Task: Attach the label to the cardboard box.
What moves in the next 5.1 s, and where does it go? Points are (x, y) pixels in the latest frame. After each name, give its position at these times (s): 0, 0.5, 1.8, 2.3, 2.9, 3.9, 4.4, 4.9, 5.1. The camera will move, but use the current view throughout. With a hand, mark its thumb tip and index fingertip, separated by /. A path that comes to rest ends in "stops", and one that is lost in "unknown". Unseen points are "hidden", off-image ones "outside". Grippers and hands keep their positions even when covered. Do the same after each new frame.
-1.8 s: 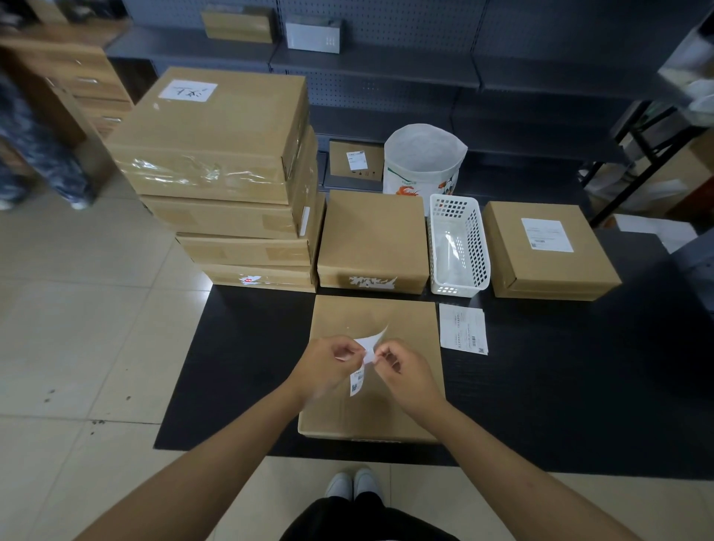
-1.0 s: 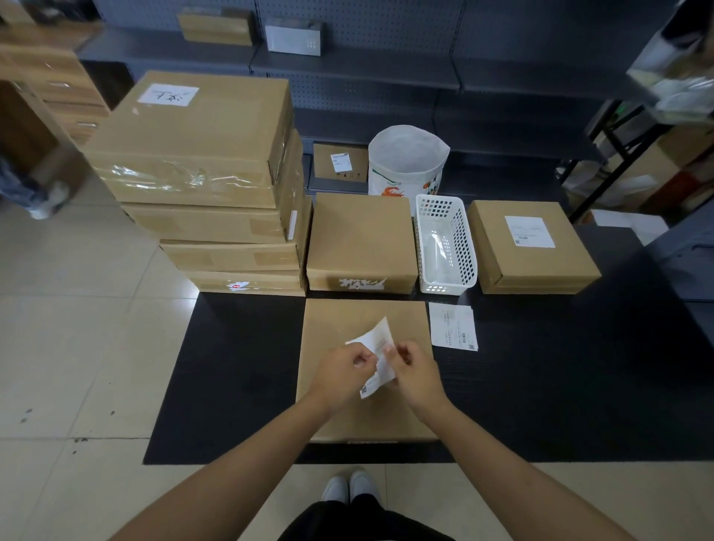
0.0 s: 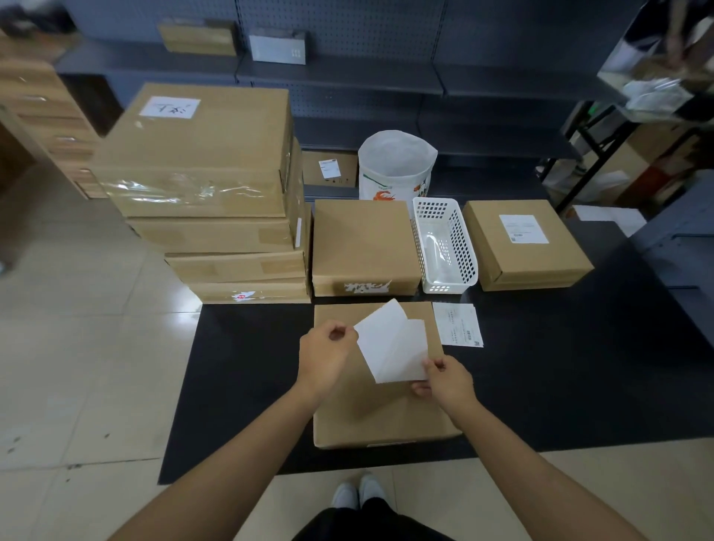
white shipping label: (377, 332) (355, 313) (445, 264) (436, 249) (378, 326) (381, 360) stops
translucent label backing sheet: (403, 354) (434, 346) (435, 255) stops
left hand: (350, 330)/(354, 333) (346, 306)/(352, 310) (439, 258)/(445, 259) (465, 262)/(456, 258) (357, 321)/(353, 330) (362, 362)/(347, 353) (368, 359)/(358, 346) (372, 362)/(361, 338) (371, 374)/(365, 353)
right hand: (428, 359)/(426, 364) (456, 358)/(458, 353) (460, 244)/(458, 254) (449, 241)/(449, 246) (405, 315)/(404, 322) (399, 353)/(408, 329) (392, 358)/(392, 330) (390, 365)/(392, 332) (387, 380)/(385, 355)

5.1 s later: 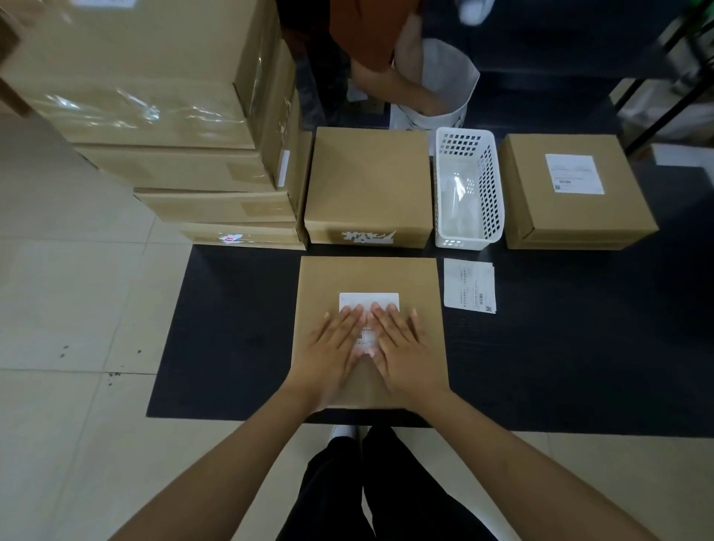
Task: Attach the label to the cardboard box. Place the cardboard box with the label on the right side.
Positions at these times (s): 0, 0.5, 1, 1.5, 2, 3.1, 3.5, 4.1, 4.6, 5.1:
cardboard box with red side sticker: (369, 330) (369, 330) (369, 330) (369, 332) (361, 324) (648, 363) (696, 339) (643, 179) (588, 171) (589, 165)
white shipping label: (368, 321) (369, 323) (369, 324) (368, 325) (360, 316) (671, 355) outside (662, 162) (600, 151) (601, 146)
left hand: (355, 338)/(353, 313) (343, 334)/(333, 307) (348, 361)/(342, 329) (312, 348)/(273, 327) (299, 342)/(286, 329) (601, 354)/(574, 327) (664, 337)/(621, 310) (619, 172)/(585, 164) (572, 160)/(542, 163) (569, 156)/(539, 156)
right hand: (373, 344)/(377, 316) (390, 342)/(406, 310) (378, 364)/(395, 326) (419, 345)/(455, 322) (414, 337)/(429, 330) outside outside outside (673, 158)/(668, 166) (684, 150)/(659, 170)

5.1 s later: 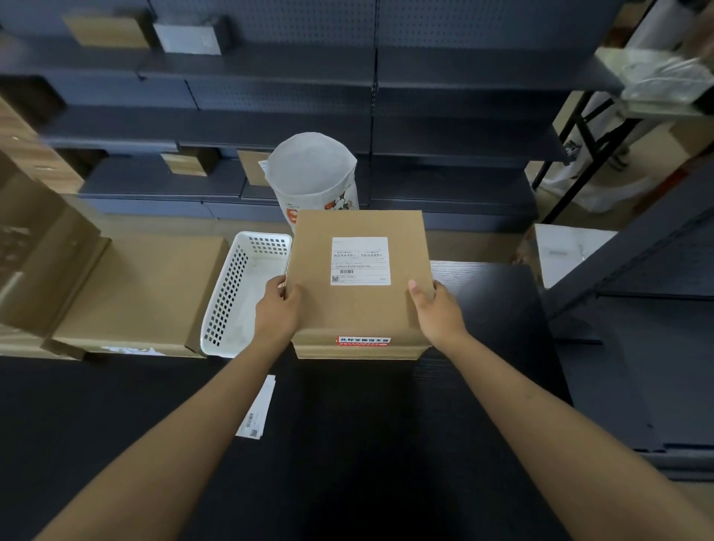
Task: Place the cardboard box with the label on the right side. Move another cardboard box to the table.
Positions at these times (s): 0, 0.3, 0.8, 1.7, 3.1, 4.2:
cardboard box with torn white side sticker: (143, 294) (143, 294) (143, 294) (142, 293) (132, 366) (91, 445)
left hand: (295, 279)/(286, 274) (279, 291)/(270, 286) (147, 313)/(149, 306) (60, 337)/(66, 324) (34, 390)/(33, 392) outside
right hand: (410, 275)/(419, 286) (414, 284)/(441, 279) (266, 304)/(292, 283) (151, 337)/(178, 327) (156, 403)/(179, 406) (116, 496)/(152, 488)

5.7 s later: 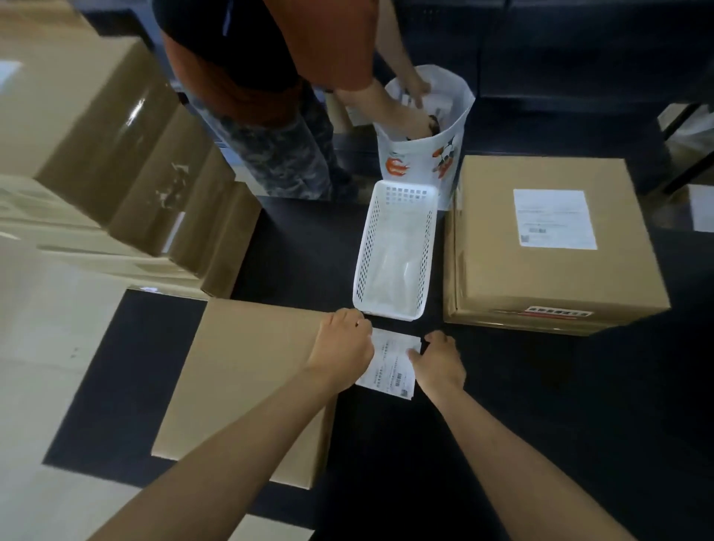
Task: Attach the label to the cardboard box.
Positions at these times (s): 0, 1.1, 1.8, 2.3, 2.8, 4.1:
white shipping label: (389, 363) (386, 352) (211, 360) (204, 373) hidden (215, 381)
translucent label backing sheet: (389, 363) (385, 354) (202, 364) (195, 377) hidden (204, 386)
left hand: (365, 334)/(366, 330) (390, 336)/(387, 318) (201, 356)/(221, 342) (193, 373)/(215, 358) (183, 376)/(204, 358) (193, 381)/(207, 367)
right hand: (412, 346)/(428, 337) (402, 328)/(404, 328) (223, 347)/(215, 348) (218, 361)/(201, 361) (212, 366)/(199, 365) (206, 375)/(195, 386)

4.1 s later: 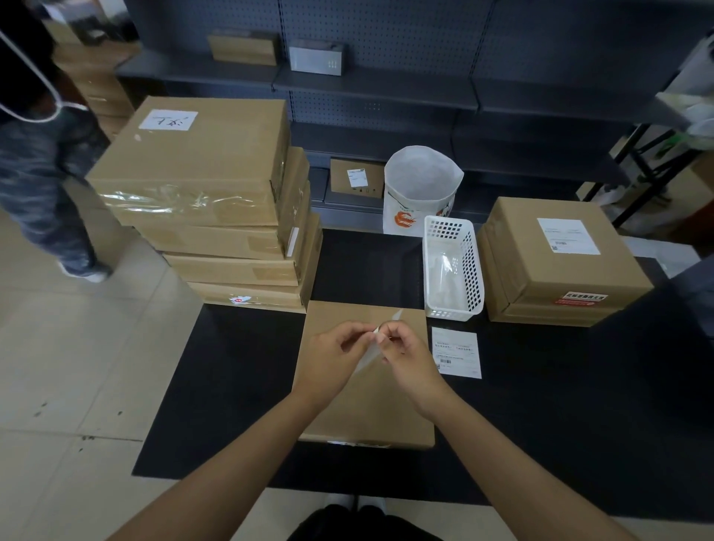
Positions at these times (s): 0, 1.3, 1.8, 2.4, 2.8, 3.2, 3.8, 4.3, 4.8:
white shipping label: (377, 340) (389, 337) (390, 336) (390, 331) (385, 336) (381, 325) (360, 321) (376, 277) (391, 271)
translucent label backing sheet: (377, 340) (388, 338) (390, 337) (389, 333) (386, 338) (391, 333) (419, 351) (452, 299) (446, 271)
left hand: (370, 335)/(376, 326) (376, 336)/(384, 325) (377, 335)/(387, 323) (380, 336)/(389, 323) (376, 337)/(381, 334) (348, 322)/(356, 323) (331, 307)/(336, 305) (360, 276)/(367, 276) (375, 269)/(379, 271)
right hand: (374, 333)/(372, 339) (383, 334)/(379, 336) (384, 332)/(379, 336) (386, 332)/(380, 334) (379, 339)/(380, 344) (416, 335)/(405, 331) (435, 360)/(445, 354) (458, 303)/(458, 296) (454, 286)/(460, 273)

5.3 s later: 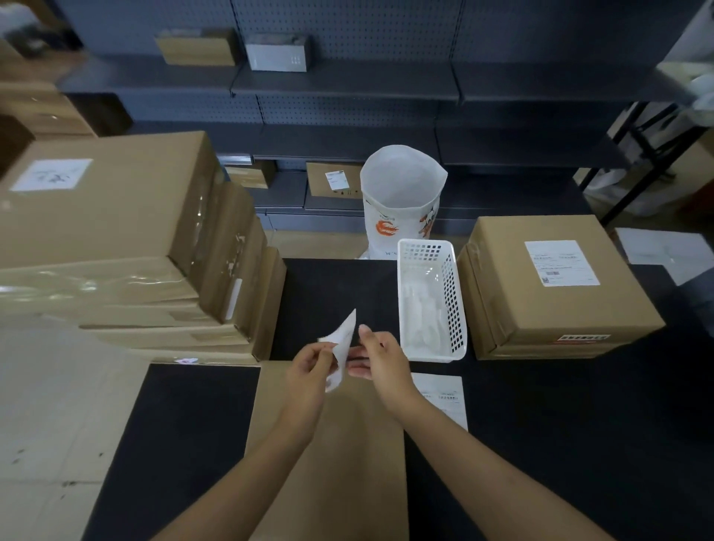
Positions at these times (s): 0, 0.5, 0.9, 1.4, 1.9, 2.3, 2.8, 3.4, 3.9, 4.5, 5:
white shipping label: (339, 349) (312, 403) (318, 434) (324, 440) stops
left hand: (329, 350)/(340, 349) (284, 415)/(297, 406) (291, 425)/(288, 440) (298, 429)/(291, 438) (299, 425)/(289, 435) (301, 425)/(291, 434) (302, 425)/(291, 433) (294, 431)/(298, 414) (314, 447)/(313, 407) (294, 437)/(280, 404) (314, 470)/(306, 429)
right hand: (360, 329)/(356, 340) (350, 400)/(334, 399) (348, 435)/(330, 434) (350, 432)/(356, 449) (350, 429)/(357, 445) (349, 429)/(356, 442) (349, 429)/(358, 443) (353, 424)/(361, 435) (325, 440)/(335, 409) (324, 449)/(364, 402) (319, 476)/(342, 429)

